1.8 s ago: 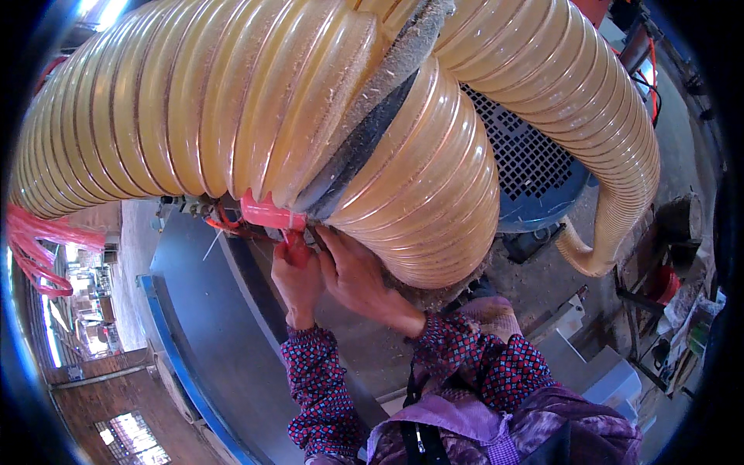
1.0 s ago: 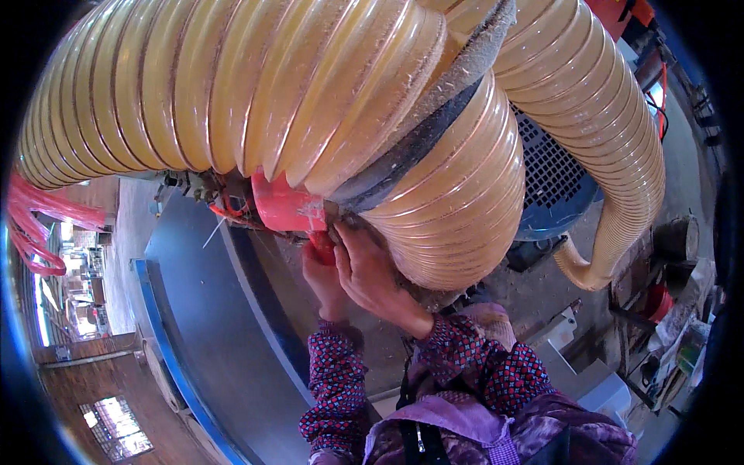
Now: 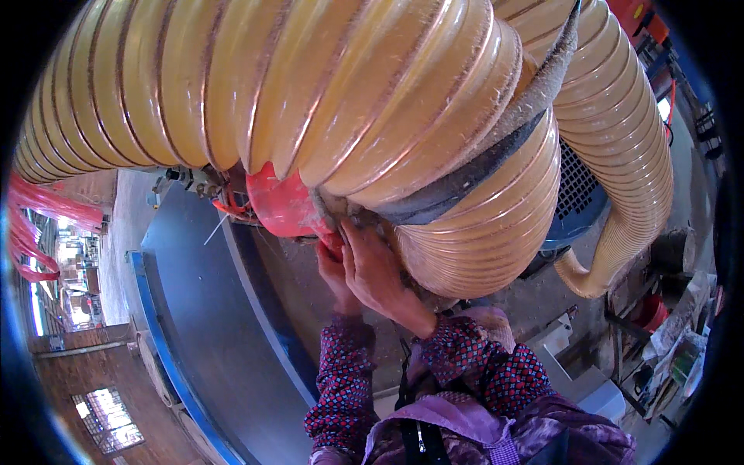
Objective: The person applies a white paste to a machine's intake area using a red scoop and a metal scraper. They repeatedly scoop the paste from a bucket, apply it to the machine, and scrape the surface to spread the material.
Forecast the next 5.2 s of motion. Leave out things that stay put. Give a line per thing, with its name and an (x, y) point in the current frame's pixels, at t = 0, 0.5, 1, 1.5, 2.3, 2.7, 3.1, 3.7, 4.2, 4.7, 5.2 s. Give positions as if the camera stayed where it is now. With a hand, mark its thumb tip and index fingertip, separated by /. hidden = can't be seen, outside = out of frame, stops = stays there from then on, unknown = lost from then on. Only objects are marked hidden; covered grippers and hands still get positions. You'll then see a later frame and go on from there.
red plastic scoop: (286, 206) (289, 200) (291, 191) (292, 198) (295, 198) (295, 206) (293, 207) (282, 206) (265, 215) (254, 210) (260, 211)
wooden-handled wire brush: (329, 216) (333, 206) (335, 199) (339, 199) (344, 203) (342, 219) (340, 221) (338, 223) (336, 233) (328, 232) (330, 231)
left hand: (344, 241)/(333, 231) (340, 240)/(335, 232) (334, 239)/(331, 231) (351, 235)/(348, 221) (376, 236)/(364, 221) (380, 243)/(372, 226) (383, 244)/(372, 225) (343, 235)/(337, 218) (327, 248)/(312, 231) (325, 245)/(307, 231) (327, 241)/(310, 227)
right hand: (347, 249)/(346, 222) (344, 244)/(342, 216) (343, 246)/(348, 214) (337, 247)/(353, 222) (332, 247)/(352, 223) (336, 244)/(350, 226) (339, 246)/(353, 227) (343, 257)/(346, 227) (343, 263)/(347, 230) (337, 272)/(344, 236) (340, 268)/(345, 230)

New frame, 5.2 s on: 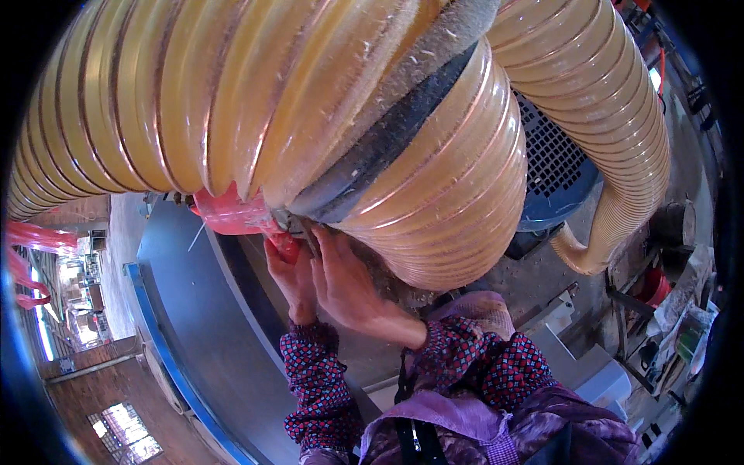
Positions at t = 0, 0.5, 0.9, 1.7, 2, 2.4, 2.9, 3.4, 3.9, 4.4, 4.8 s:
red plastic scoop: (236, 213) (237, 214) (239, 213) (235, 209) (235, 207) (239, 208) (241, 207) (244, 206) (256, 195) (261, 186) (248, 189)
wooden-handled wire brush: (303, 227) (316, 233) (329, 233) (326, 225) (327, 223) (329, 223) (329, 224) (330, 221) (318, 202) (312, 190) (309, 181)
left hand: (304, 236)/(287, 224) (304, 239)/(287, 226) (305, 239)/(287, 230) (304, 241)/(287, 232) (304, 241)/(288, 235) (306, 241)/(290, 235) (307, 240)/(290, 234) (308, 242)/(289, 233) (314, 244)/(298, 239) (320, 247)/(303, 240) (311, 246)/(296, 243)
right hand: (317, 264)/(318, 225) (321, 255)/(323, 225) (328, 251)/(328, 226) (329, 242)/(325, 222) (329, 242)/(323, 221) (330, 239)/(324, 221) (332, 240)/(324, 229) (333, 243)/(328, 219) (337, 239)/(335, 219) (336, 234)/(334, 217) (327, 212)/(320, 205)

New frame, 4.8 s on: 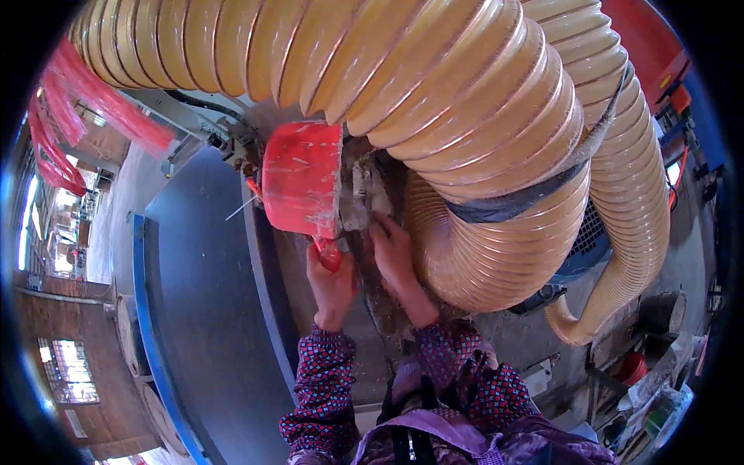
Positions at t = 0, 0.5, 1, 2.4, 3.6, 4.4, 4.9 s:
red plastic scoop: (303, 180) (298, 177) (304, 174) (312, 170) (300, 174) (269, 218) (266, 268)
wooden-handled wire brush: (363, 192) (349, 186) (358, 186) (362, 184) (363, 188) (352, 202) (282, 261)
left hand: (347, 252)/(333, 244) (345, 247)/(331, 241) (350, 248)/(334, 242) (352, 246)/(338, 235) (347, 242)/(335, 236) (340, 294)/(333, 287) (313, 340)/(311, 331)
right hand: (372, 225)/(365, 216) (359, 216)/(354, 211) (370, 208)/(362, 206) (371, 213)/(363, 216) (375, 221)/(374, 208) (370, 237)/(363, 227) (345, 312)/(331, 283)

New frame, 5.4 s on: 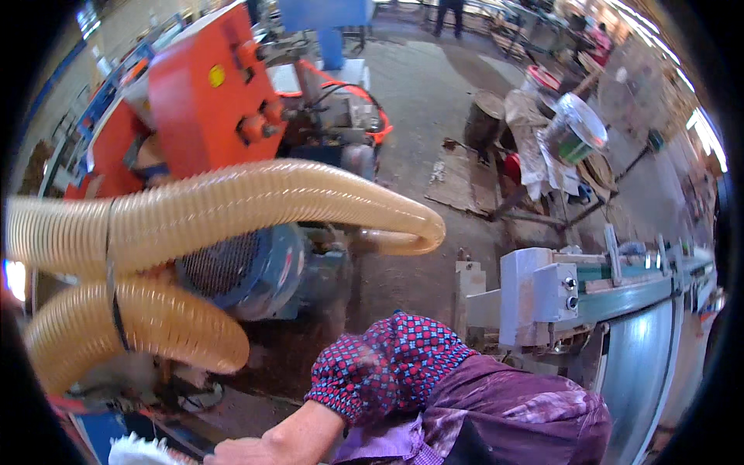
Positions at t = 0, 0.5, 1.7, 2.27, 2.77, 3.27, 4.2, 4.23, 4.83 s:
red plastic scoop: (142, 455) (444, 36) (528, 90) (545, 107) (544, 108) (540, 105) (543, 106) (543, 106) (506, 76)
wooden-handled wire brush: (186, 459) (337, 104) (545, 98) (562, 105) (566, 98) (565, 101) (567, 120) (566, 119) (494, 91)
left hand: (199, 411)/(195, 398) (299, 219)/(310, 206) (517, 120)/(516, 121) (544, 126)/(542, 126) (545, 123)/(542, 123) (542, 118)/(540, 118) (543, 122)/(540, 122) (541, 122)/(539, 122) (482, 98)/(485, 101)
right hand: outside (376, 227)/(376, 156) (563, 111)/(558, 111) (572, 115)/(571, 111) (574, 108)/(573, 104) (572, 107)/(572, 103) (576, 127)/(577, 124) (574, 126)/(575, 123) (491, 96)/(496, 96)

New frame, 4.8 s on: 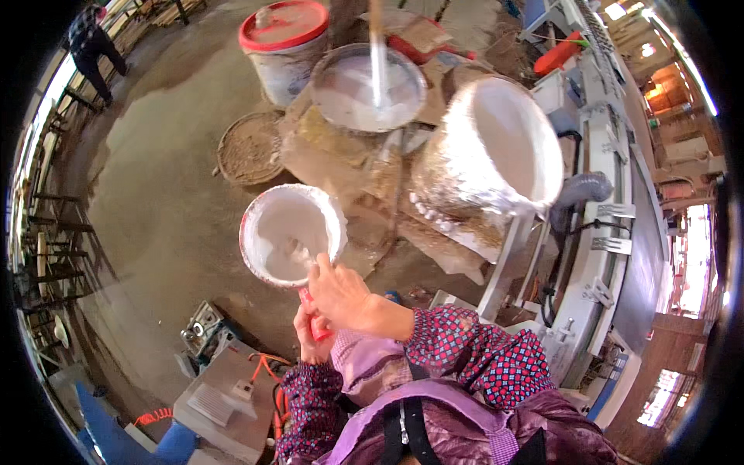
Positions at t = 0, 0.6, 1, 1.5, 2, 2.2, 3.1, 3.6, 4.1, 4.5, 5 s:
red plastic scoop: (292, 235) (247, 184) (258, 190) (240, 141) (251, 144) stops
wooden-handled wire brush: (301, 257) (281, 201) (458, 263) (450, 248) (466, 232) (476, 254) (575, 175) (561, 228) (452, 242) (431, 225) (426, 209)
left hand: (311, 298)/(317, 292) (245, 243)/(253, 237) (243, 246)/(250, 240) (242, 164)/(244, 166) (247, 191)/(255, 196) (282, 200)/(286, 202) (454, 56)/(458, 80) (428, 57)/(433, 79) (389, 255)/(385, 255) (375, 255)/(374, 258) (374, 254)/(374, 258)
right hand: (321, 291)/(322, 273) (321, 238)/(318, 223) (470, 303)/(460, 290) (469, 290)/(455, 278) (489, 280)/(470, 266) (498, 302)/(479, 289) (559, 190)/(552, 184) (543, 250)/(534, 246) (432, 273)/(452, 257) (413, 255)/(424, 245) (435, 247)/(436, 226)

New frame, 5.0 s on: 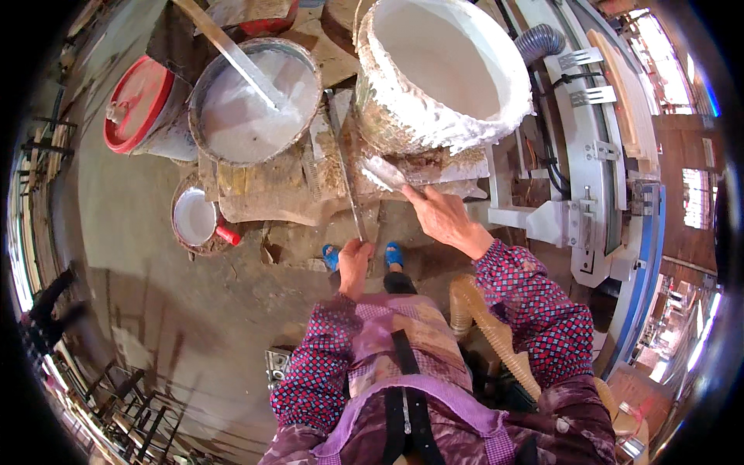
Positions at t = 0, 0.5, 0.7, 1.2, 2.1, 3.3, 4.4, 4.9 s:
wooden-handled wire brush: (389, 177) (457, 192) (462, 206) (213, 243) (205, 227) (281, 108) (302, 125) (302, 125)
long thin metal strip: (344, 169) (364, 165) (375, 171) stops
left hand: (369, 244)/(372, 246) (388, 234)/(389, 232) (402, 226)/(401, 223) (361, 269)/(354, 266) (247, 263)/(250, 260) (326, 252)/(330, 244) (452, 237)/(444, 229) (428, 211)/(412, 197)
right hand: (422, 209)/(410, 188) (485, 211)/(470, 196) (503, 216)/(486, 204) (248, 244)/(242, 234) (231, 242)/(225, 230) (306, 163)/(313, 134) (516, 169)/(506, 161) (494, 211)/(484, 206)

